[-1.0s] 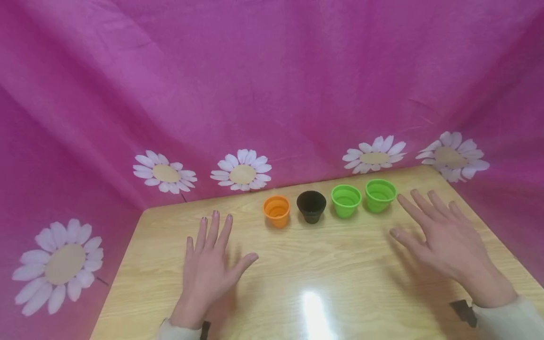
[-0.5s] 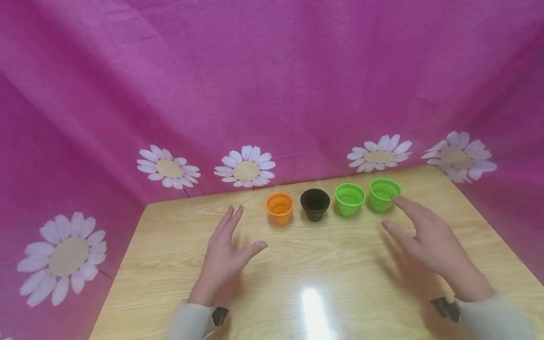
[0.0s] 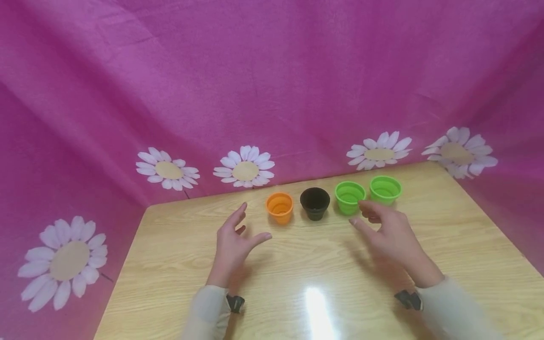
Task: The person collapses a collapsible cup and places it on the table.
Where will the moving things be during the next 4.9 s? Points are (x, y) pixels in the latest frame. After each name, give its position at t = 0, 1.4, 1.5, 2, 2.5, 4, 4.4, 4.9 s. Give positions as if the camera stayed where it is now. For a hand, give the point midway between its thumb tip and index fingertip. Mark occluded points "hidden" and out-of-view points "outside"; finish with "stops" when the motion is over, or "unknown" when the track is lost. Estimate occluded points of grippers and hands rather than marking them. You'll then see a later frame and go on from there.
orange collapsible cup: (280, 208) (280, 208) (280, 208) (280, 207) (279, 205) (307, 217) (311, 219) (312, 224)
left hand: (263, 215) (275, 207) (276, 206) (276, 205) (276, 204) (302, 216) (307, 224) (308, 223)
right hand: (354, 209) (296, 214) (294, 213) (288, 208) (288, 205) (321, 211) (325, 212) (319, 219)

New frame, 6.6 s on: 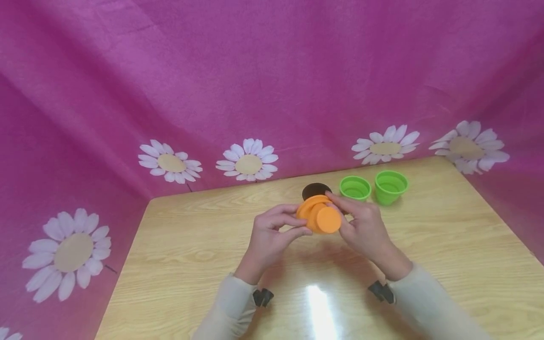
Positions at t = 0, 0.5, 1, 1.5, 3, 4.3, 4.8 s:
orange collapsible cup: (320, 214) (311, 208) (309, 204) (313, 208) (313, 205) stops
left hand: (310, 223) (304, 208) (303, 204) (309, 211) (304, 203) (306, 198) (308, 198)
right hand: (328, 201) (328, 202) (319, 218) (322, 215) (327, 196) (329, 199) (325, 201)

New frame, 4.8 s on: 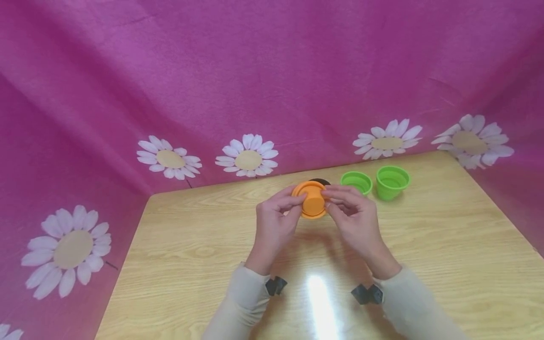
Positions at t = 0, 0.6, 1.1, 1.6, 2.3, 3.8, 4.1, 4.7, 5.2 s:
orange collapsible cup: (311, 200) (313, 201) (314, 203) (306, 202) (303, 197) (289, 197) (284, 198) (277, 204) (279, 207)
left hand: (308, 195) (310, 199) (310, 199) (296, 192) (295, 194) (290, 198) (283, 199) (275, 207) (280, 210)
right hand: (325, 197) (323, 202) (325, 199) (327, 191) (324, 191) (306, 198) (297, 199) (285, 209) (289, 213)

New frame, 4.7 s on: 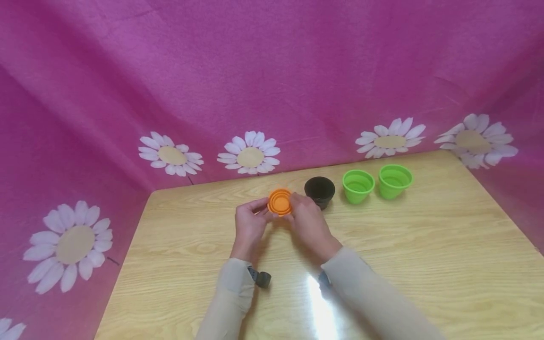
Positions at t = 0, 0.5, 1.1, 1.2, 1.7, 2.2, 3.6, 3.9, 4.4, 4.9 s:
black collapsible cup: (320, 192) (320, 192) (320, 192) (320, 192) (320, 192) (319, 193) (326, 203) (327, 205) hidden (326, 210)
left hand: (277, 205) (281, 208) (281, 208) (279, 206) (299, 196) (312, 190) (314, 201) (314, 201) (315, 198) (315, 208)
right hand: (287, 207) (291, 211) (292, 212) (291, 211) (323, 205) (332, 193) (330, 201) (327, 200) (332, 199) (335, 191)

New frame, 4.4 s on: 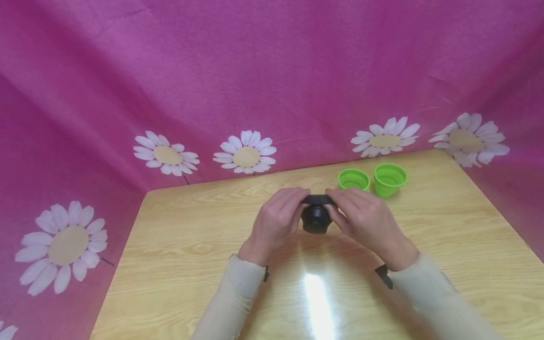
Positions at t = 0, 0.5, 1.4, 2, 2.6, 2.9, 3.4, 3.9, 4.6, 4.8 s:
black collapsible cup: (316, 213) (322, 203) (313, 194) stops
right hand: (328, 198) (331, 190) (330, 188) (324, 202) (329, 197) (332, 185) (331, 192) (333, 189) (326, 190) (324, 191)

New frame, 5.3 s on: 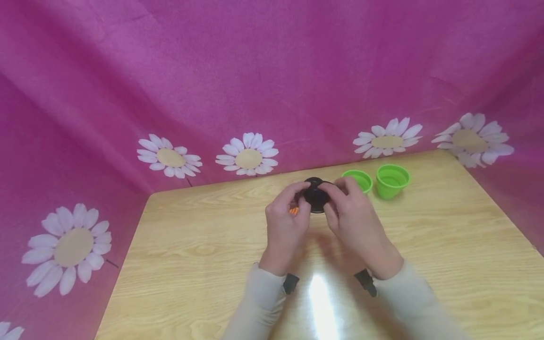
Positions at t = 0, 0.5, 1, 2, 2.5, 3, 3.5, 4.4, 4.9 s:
black collapsible cup: (314, 195) (318, 194) (320, 192) (317, 191) (317, 194) (317, 192) (320, 196) (320, 206) (320, 203)
left hand: (308, 191) (310, 193) (304, 188) (302, 191) (307, 195) (311, 196) (314, 200) (314, 207) (330, 194)
right hand: (325, 193) (327, 190) (335, 186) (330, 185) (326, 192) (326, 195) (327, 201) (327, 211) (350, 199)

